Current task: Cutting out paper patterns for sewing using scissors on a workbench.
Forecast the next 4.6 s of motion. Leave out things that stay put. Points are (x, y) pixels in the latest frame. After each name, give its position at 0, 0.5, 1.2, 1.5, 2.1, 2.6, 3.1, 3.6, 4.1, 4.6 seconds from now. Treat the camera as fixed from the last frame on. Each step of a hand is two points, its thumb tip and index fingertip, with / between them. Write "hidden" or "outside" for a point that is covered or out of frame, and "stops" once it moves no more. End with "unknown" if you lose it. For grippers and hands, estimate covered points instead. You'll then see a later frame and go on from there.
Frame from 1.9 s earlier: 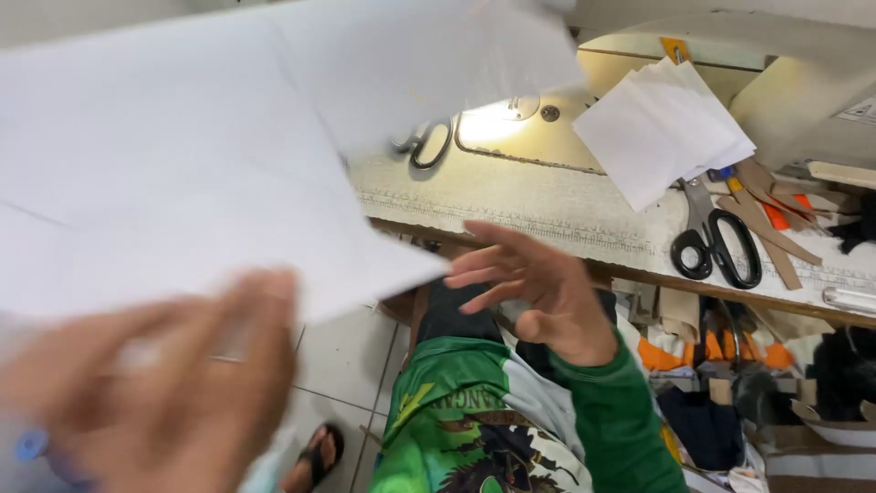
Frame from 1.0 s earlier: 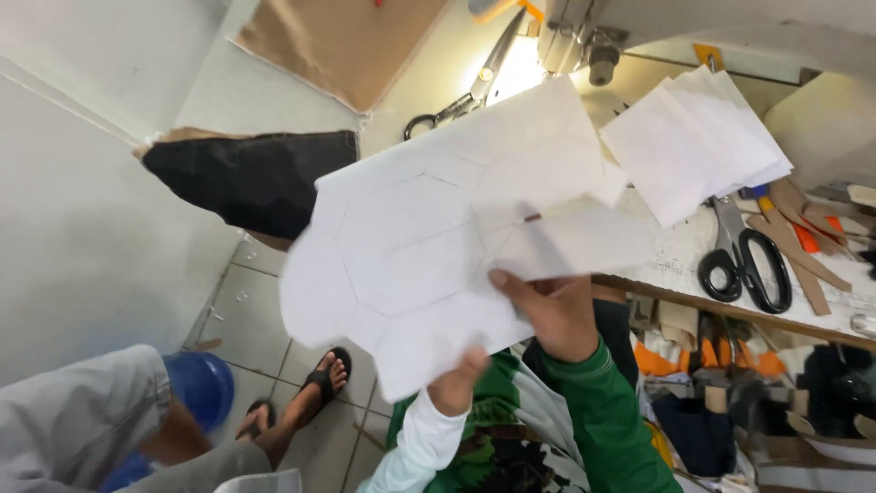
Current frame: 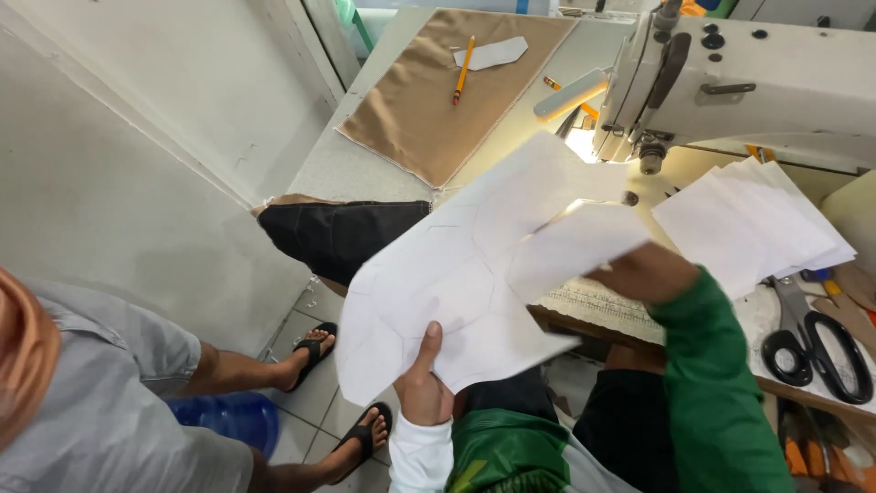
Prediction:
large white paper pattern with pencil lines: (465, 267) (456, 275) (473, 269) (461, 274) (460, 264) (501, 277) (488, 298) (489, 305) (495, 307) (496, 308)
black shears with gold pivot: (568, 123) (568, 123) (537, 164) (580, 237) (679, 321) (706, 417) (647, 384) (633, 373) (625, 359) (635, 375)
left hand: (437, 323)/(413, 300) (443, 324)/(437, 320) (436, 314)/(447, 292) (439, 314)/(446, 296) (446, 298)/(449, 278) (502, 314)/(485, 302) (471, 382)/(490, 351) (471, 393)/(497, 359) stops
right hand: (559, 298)/(559, 271) (507, 247)/(520, 228) (552, 238)/(574, 232) (582, 259)/(598, 250) (673, 377)/(677, 318) outside/(745, 458) outside/(697, 438) (723, 469)/(697, 432) (713, 460)/(688, 420) (750, 459)/(692, 433)

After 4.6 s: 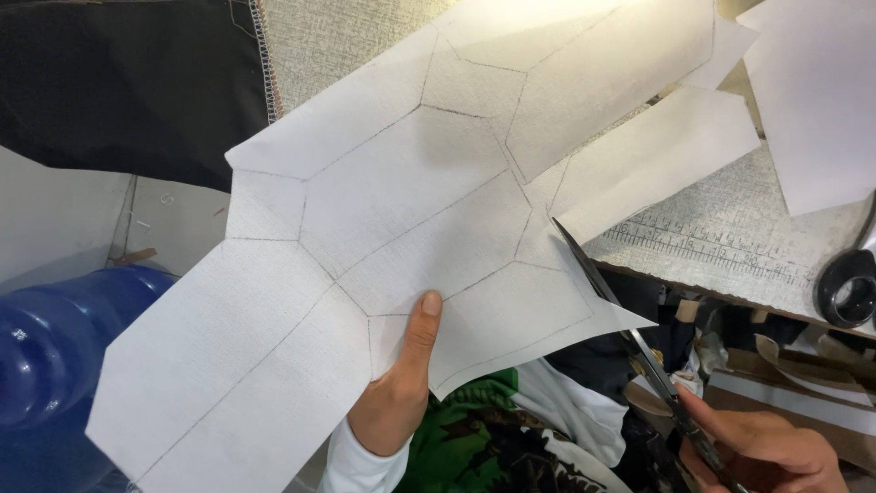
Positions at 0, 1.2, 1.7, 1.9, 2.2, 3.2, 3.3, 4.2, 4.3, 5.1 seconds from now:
large white paper pattern with pencil lines: (422, 212) (420, 219) (419, 221) (423, 219) (426, 218) (427, 290) (433, 276) (491, 281) (498, 279) (492, 262)
black shears with gold pivot: (643, 356) (643, 359) (646, 367) (647, 368) (649, 377) outside outside outside stops
silver scissors with black handles: (851, 281) (851, 281) (851, 281) (851, 281) (851, 281) (851, 281) (851, 281) (851, 281) outside (704, 365)
left hand: (390, 347)/(435, 310) (405, 360)/(436, 321) (397, 338)/(430, 316) (413, 362)/(439, 317) (398, 360)/(437, 315) (467, 362)/(404, 285) (455, 350)/(408, 282) (495, 383)/(432, 326) (496, 386)/(430, 331) (473, 366)/(496, 319)
right hand: (776, 464)/(683, 386) (768, 481)/(687, 396) (696, 489)/(695, 398) outside/(687, 396) (684, 480)/(680, 395) outside outside outside outside unknown

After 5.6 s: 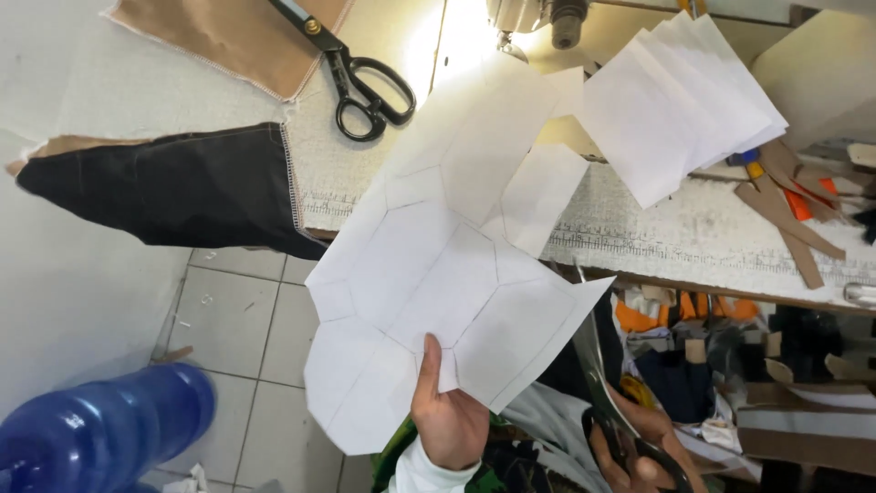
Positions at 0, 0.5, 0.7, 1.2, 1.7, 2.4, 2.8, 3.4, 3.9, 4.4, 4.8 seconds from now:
large white paper pattern with pencil lines: (441, 257) (469, 258) (459, 263) (514, 230) (517, 202) (477, 169) (468, 173) (470, 177) (473, 182) (478, 183) (479, 187)
silver scissors with black handles: (602, 397) (593, 386) (592, 362) (616, 358) (587, 377) (628, 378) (631, 368) (659, 396) (684, 430) (652, 403) (632, 388)
left hand: (427, 337)/(465, 306) (459, 348)/(455, 314) (481, 345)/(524, 329) (528, 361)/(495, 272) (510, 209)/(417, 142) (494, 210)/(482, 187) (491, 202)/(487, 193) (494, 198)/(488, 201) (494, 193)/(488, 215) (499, 194)/(494, 214) (503, 198)/(500, 217)
right hand: (659, 450)/(605, 398) (630, 406)/(590, 356) (594, 408)/(589, 334) (625, 412)/(615, 337) (588, 404)/(590, 341) (624, 417)/(617, 345) (641, 389)/(619, 330) (675, 425)/(650, 371) (719, 478)/(684, 412) (698, 413)/(648, 381) (666, 394)/(633, 355)

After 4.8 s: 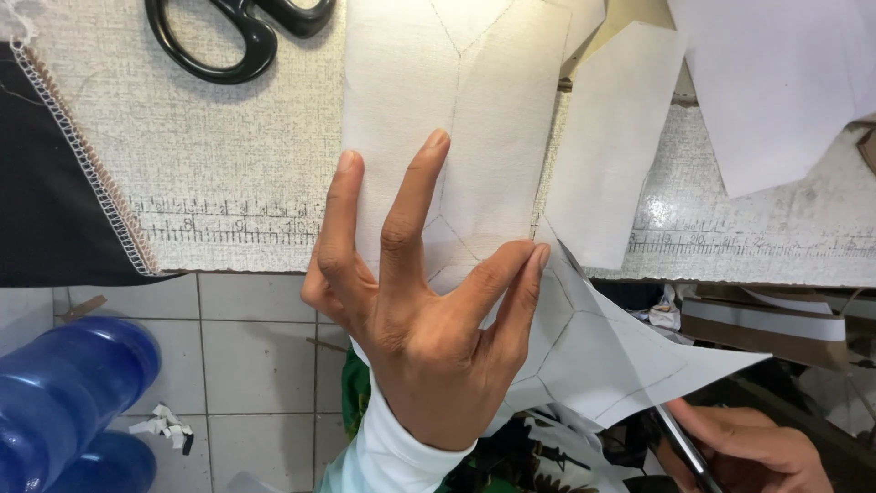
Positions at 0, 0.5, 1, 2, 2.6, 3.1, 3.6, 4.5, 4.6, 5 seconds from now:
large white paper pattern with pencil lines: (486, 205) (485, 212) (483, 211) (485, 216) (479, 207) (469, 243) (475, 299) (502, 351) stops
silver scissors with black handles: (665, 418) (659, 424) (660, 425) (665, 423) (661, 403) (774, 323) (601, 265) outside outside outside
small white polygonal paper piece: hidden hidden hidden hidden (606, 149) (606, 149) (606, 149) (609, 207) (613, 198) (611, 199)
left hand: (535, 235)/(528, 267) (542, 235)/(536, 256) (548, 238)/(542, 260) (552, 243)/(548, 262) (552, 249)/(547, 258) (532, 299)/(474, 246) (535, 412)/(537, 424) (697, 439)/(664, 382) (701, 440)/(667, 384) (694, 435)/(671, 367)
right hand: (742, 482)/(678, 390) (710, 485)/(671, 398) (718, 486)/(676, 397) (762, 457)/(673, 390) (675, 474)/(672, 377) (699, 400)/(796, 329) (636, 326)/(659, 280) (775, 437)/(862, 405) (779, 441)/(865, 409) (774, 441)/(844, 398)

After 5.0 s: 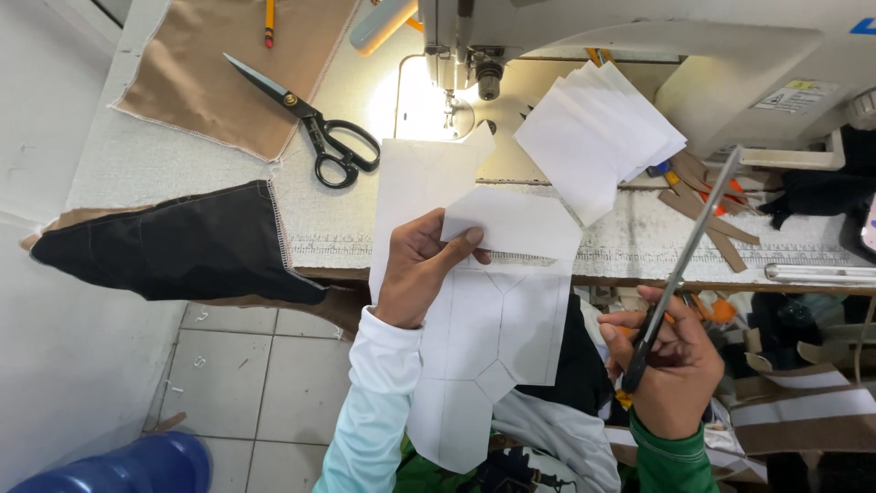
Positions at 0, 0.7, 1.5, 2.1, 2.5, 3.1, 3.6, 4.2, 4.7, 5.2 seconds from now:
silver scissors with black handles: (671, 290) (604, 233) (595, 294) (568, 332) (559, 334) (545, 322) stops
small white polygonal paper piece: (512, 223) (502, 244) (507, 255) (500, 240) stops
left hand: (480, 234)/(484, 228) (460, 279)/(470, 207) (476, 238)/(468, 234) (463, 225)/(445, 214) (481, 234)/(467, 216) stops
right hand: (609, 324)/(637, 292) (536, 275)/(567, 253) (549, 352)/(566, 306) (583, 404)/(580, 338) (582, 392)/(570, 332) (560, 391)/(557, 329) (559, 394)/(560, 331) stops

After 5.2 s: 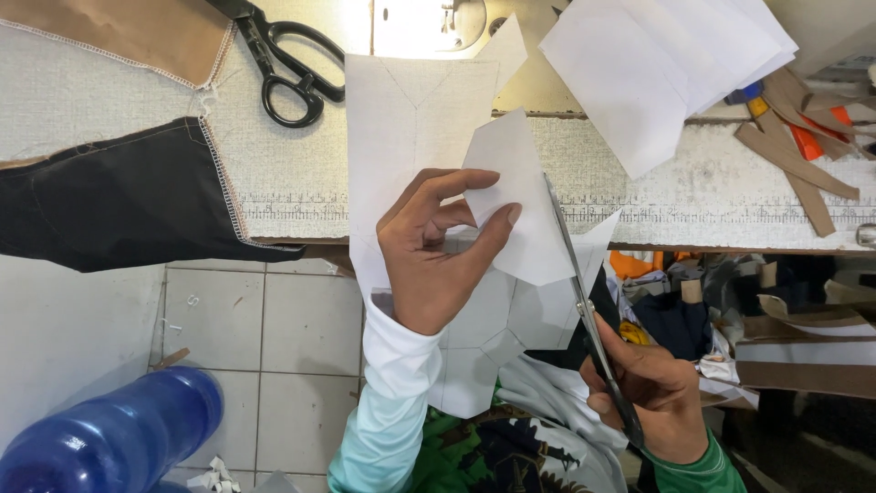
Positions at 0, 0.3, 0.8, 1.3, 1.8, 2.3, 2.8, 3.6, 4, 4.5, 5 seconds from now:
silver scissors with black handles: (583, 310) (585, 308) (587, 298) (587, 299) (590, 292) (589, 293) (620, 285) (603, 194) (578, 166) (591, 199) (591, 199)
small white polygonal paper piece: (517, 199) (518, 200) (529, 207) (530, 208) (533, 216) (533, 223) (535, 223) (521, 192) (521, 171) (532, 203) (532, 202)
plain white paper sheet: (619, 78) (619, 78) (619, 78) (619, 78) (619, 78) (619, 78) (619, 78) (619, 78) (619, 78) (639, 62) (624, 96)
left hand: (514, 209)/(489, 186) (517, 211)/(492, 185) (528, 220)/(505, 198) (529, 222)/(505, 193) (530, 230)/(500, 243) (530, 233)/(504, 223) (528, 234)/(510, 215) (502, 215)/(484, 160) (489, 217)/(466, 148) (508, 218)/(498, 178) (509, 219)/(501, 205)
right hand: (588, 400)/(601, 323) (589, 400)/(603, 318) (591, 388)/(605, 307) (589, 388)/(604, 306) (587, 380)/(602, 299) (586, 380)/(602, 300) (608, 376)/(630, 297) (612, 275)/(610, 202) (583, 250)/(570, 182) (648, 163)/(676, 173) (674, 154)/(697, 166)

